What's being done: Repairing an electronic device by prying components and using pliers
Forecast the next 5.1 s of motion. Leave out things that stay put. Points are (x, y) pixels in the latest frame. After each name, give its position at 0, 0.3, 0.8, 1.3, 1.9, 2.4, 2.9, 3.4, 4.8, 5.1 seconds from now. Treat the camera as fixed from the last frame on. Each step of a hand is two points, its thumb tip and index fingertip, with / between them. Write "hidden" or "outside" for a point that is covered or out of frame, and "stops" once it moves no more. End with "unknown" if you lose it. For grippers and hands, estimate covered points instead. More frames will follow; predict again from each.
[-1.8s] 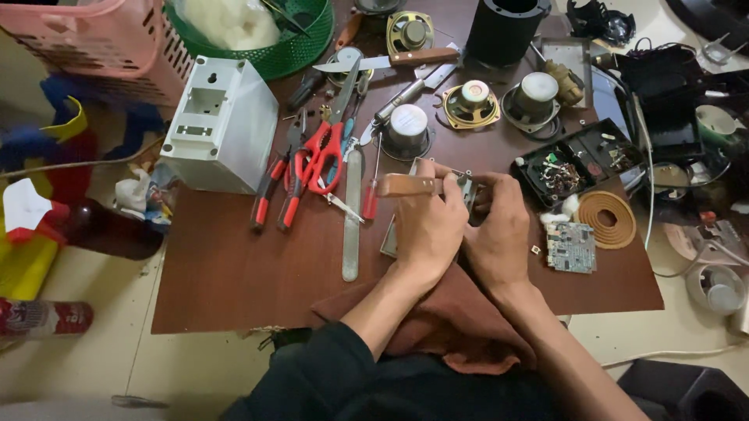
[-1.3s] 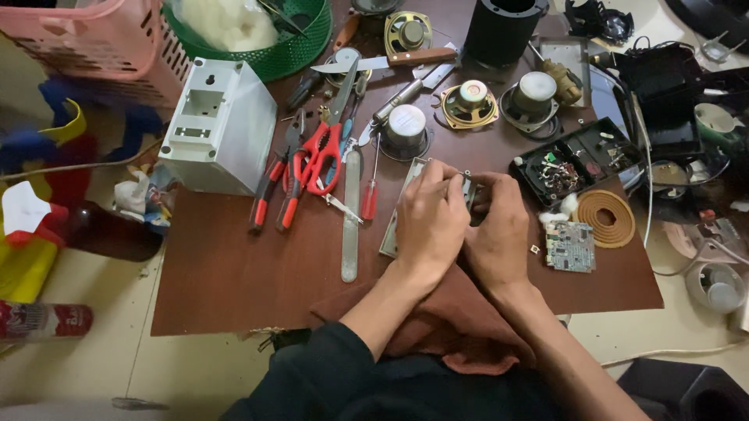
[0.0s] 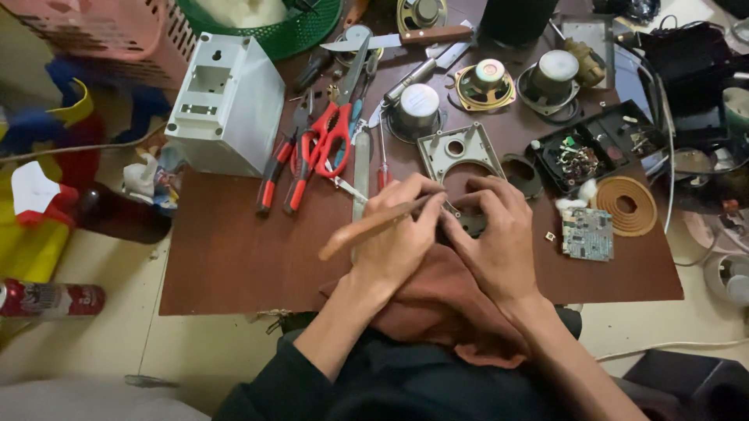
wooden-handled knife: (392, 215) (391, 217) (376, 238) (386, 214) (423, 231) (431, 237) (421, 236) (418, 236) (407, 242) (406, 241)
gray speaker faceplate with round holes: (466, 181) (465, 182) (456, 180) (486, 172) (487, 173) (486, 173) (484, 173) (492, 169) (482, 161) (479, 156)
left hand: (444, 199)/(442, 195) (436, 198)/(436, 196) (425, 179)/(422, 177) (426, 184)/(425, 181) (441, 189)/(440, 190) (445, 194)/(442, 193) (440, 192)/(437, 190) (439, 189)/(437, 189) (420, 188)/(418, 187) (418, 188)/(418, 187)
right hand: (442, 212)/(458, 205) (442, 213)/(457, 204) (481, 241)/(466, 200) (442, 211)/(466, 199) (442, 210)/(465, 200) (444, 210)/(469, 202) (443, 212)/(465, 201) (443, 212)/(464, 199) (489, 184)/(554, 158) (473, 183)/(549, 157)

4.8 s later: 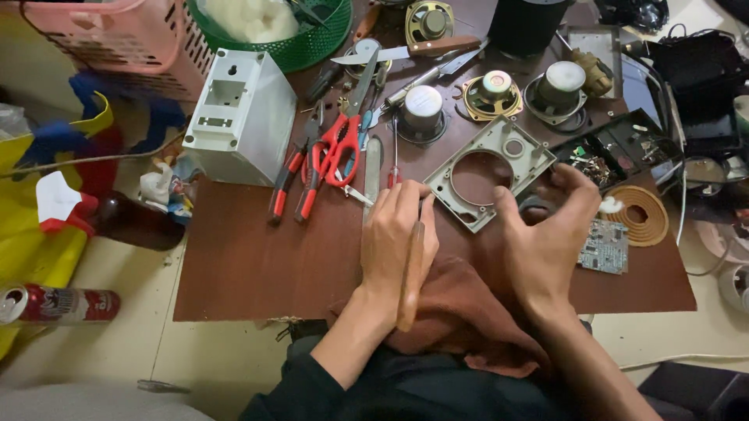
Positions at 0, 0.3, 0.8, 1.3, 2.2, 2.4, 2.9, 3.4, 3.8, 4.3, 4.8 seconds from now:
wooden-handled knife: (414, 251) (414, 251) (384, 217) (401, 204) (420, 229) (415, 228) (418, 225) (419, 235) (414, 237) (453, 208) (389, 237)
gray speaker faceplate with round holes: (489, 172) (486, 166) (493, 160) (500, 157) (501, 154) (502, 153) (501, 156) (502, 152) (499, 149) (505, 141) (517, 154)
left hand: (427, 198)/(426, 197) (425, 199)/(426, 197) (421, 188)/(422, 191) (427, 186)/(430, 185) (447, 206)/(446, 203) (442, 200)/(441, 198) (441, 200)/(440, 199) (442, 215)/(442, 214) (440, 214)/(437, 213) (440, 215)/(448, 200) (438, 187)/(436, 185)
right hand: (496, 195)/(561, 169) (480, 193)/(556, 168) (450, 195)/(462, 191) (462, 186)/(467, 185) (453, 186)/(464, 190) (454, 184)/(464, 189) (465, 184)/(479, 185) (479, 176)/(491, 199) (479, 173)/(497, 184) (483, 169)/(502, 179) (507, 167)/(515, 174)

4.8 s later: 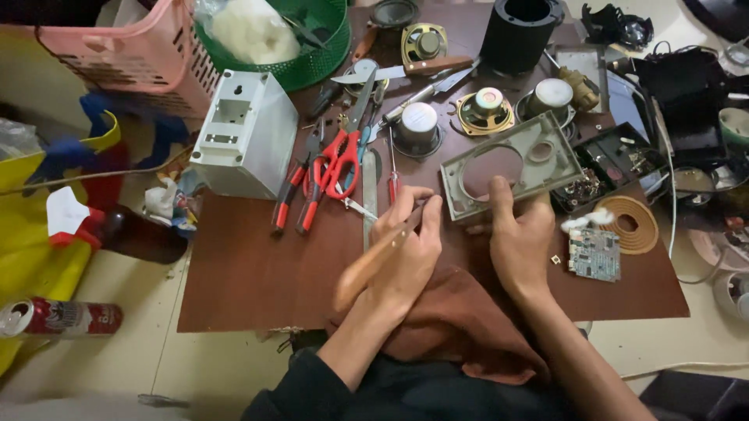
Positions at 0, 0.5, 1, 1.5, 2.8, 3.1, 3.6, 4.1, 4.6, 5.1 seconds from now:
wooden-handled knife: (389, 247) (374, 260) (389, 247) (408, 260) (413, 259) (433, 265) (431, 263) (430, 264) (439, 271) (425, 265)
gray speaker faceplate with round holes: (509, 166) (481, 194) (478, 200) (482, 192) (478, 197) stops
left hand: (434, 198)/(433, 197) (398, 194)/(403, 177) (422, 196)/(426, 194) (440, 207)/(438, 202) (450, 208)/(449, 208) (453, 214)/(455, 211) (451, 212)/(453, 212) (451, 213)/(453, 211) (454, 224)/(459, 220) (453, 209)/(449, 206)
right hand: (500, 178)/(509, 185) (494, 213)/(488, 184) (505, 251)/(474, 193) (449, 198)/(456, 195) (447, 239)/(468, 209) (449, 241)/(466, 211) (449, 238)/(468, 207) (449, 238)/(468, 208) (451, 242)/(467, 209) (468, 224)/(495, 186)

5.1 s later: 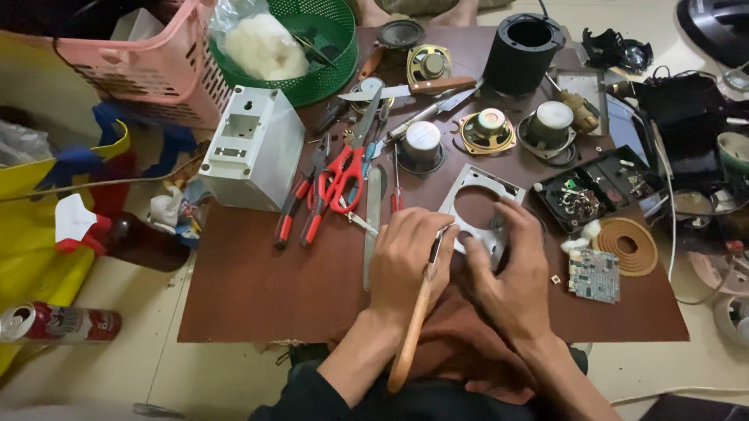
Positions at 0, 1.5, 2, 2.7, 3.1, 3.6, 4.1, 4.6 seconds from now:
wooden-handled knife: (427, 281) (434, 268) (433, 268) (422, 251) (417, 221) (438, 245) stops
gray speaker faceplate with round holes: (480, 215) (525, 170) (557, 177) (572, 197) stops
black speaker driver with silver magnet: (421, 146) (421, 146) (421, 146) (419, 142) (466, 177) (463, 211) (465, 213) (473, 213)
left hand: (456, 227)/(452, 224) (451, 232)/(444, 212) (445, 235)/(444, 222) (411, 225)/(421, 197) (397, 210)/(404, 176) (403, 204)/(406, 197) (399, 205)/(407, 196) (417, 209)/(420, 200)
right hand: (470, 241)/(498, 205) (480, 220)/(509, 183) (503, 217)/(533, 187) (404, 157)/(431, 117) (454, 181)/(491, 170) (450, 219)/(493, 191) (456, 227)/(496, 189) (462, 226)/(501, 194)

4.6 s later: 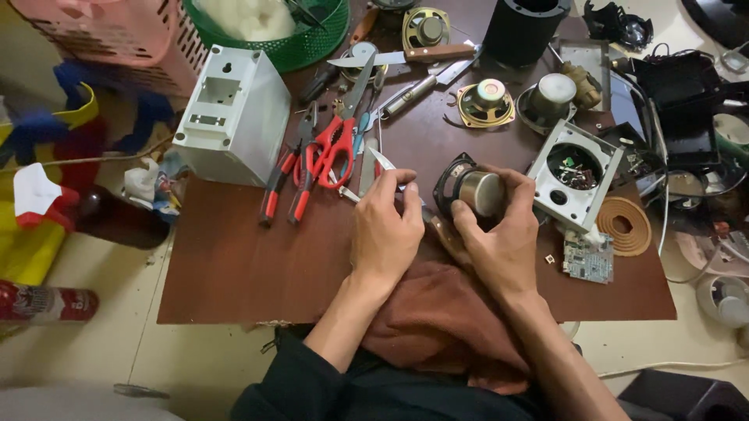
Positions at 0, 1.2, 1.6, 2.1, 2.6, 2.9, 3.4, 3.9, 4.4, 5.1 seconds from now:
left hand: (411, 187)/(414, 177) (416, 190)/(419, 187) (417, 190)/(419, 188) (414, 187)/(418, 181) (419, 191)/(407, 175) (416, 191)/(414, 181) (428, 190)/(432, 183) (436, 192)/(432, 189) (427, 195)/(427, 189) (398, 212)/(394, 206)
right hand: (457, 205)/(499, 172) (491, 168)/(463, 203) (494, 166)/(464, 204) (500, 182)/(495, 167) (455, 209)/(487, 173) (450, 214)/(481, 174) (449, 213)/(476, 178) (453, 210)/(487, 162) (458, 201)/(496, 155) (458, 200)/(482, 161)

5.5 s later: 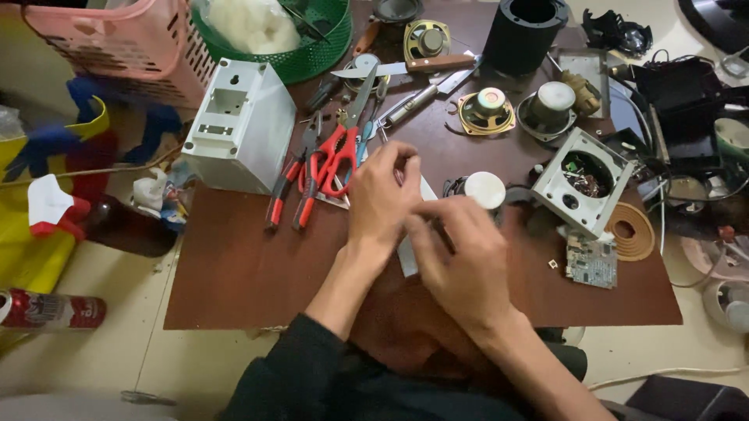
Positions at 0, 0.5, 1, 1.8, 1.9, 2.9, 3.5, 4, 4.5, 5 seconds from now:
black speaker driver with silver magnet: (479, 198) (479, 198) (479, 198) (479, 198) (479, 198) (478, 198) (486, 184) (476, 192) (466, 191) (478, 182)
pliers with red and black handles: (300, 170) (300, 170) (300, 170) (300, 170) (300, 170) (301, 170) (393, 163) (392, 188) (388, 194) (396, 201)
left hand: (416, 160)/(414, 157) (386, 154)/(381, 148) (376, 118)/(364, 105) (441, 83)/(448, 71) (423, 107)/(427, 106) (326, 184)/(302, 184) (353, 201)/(377, 163) (346, 202)/(390, 160) (355, 205)/(383, 173) (365, 223)/(377, 197)
right hand: (406, 219)/(412, 214) (435, 202)/(439, 193) (387, 231)/(389, 232) (224, 353)/(244, 344) (327, 299)/(341, 279) (460, 210)/(511, 172) (473, 201)/(512, 167) (463, 213)/(488, 163) (458, 212)/(473, 162) (463, 204)/(493, 160)

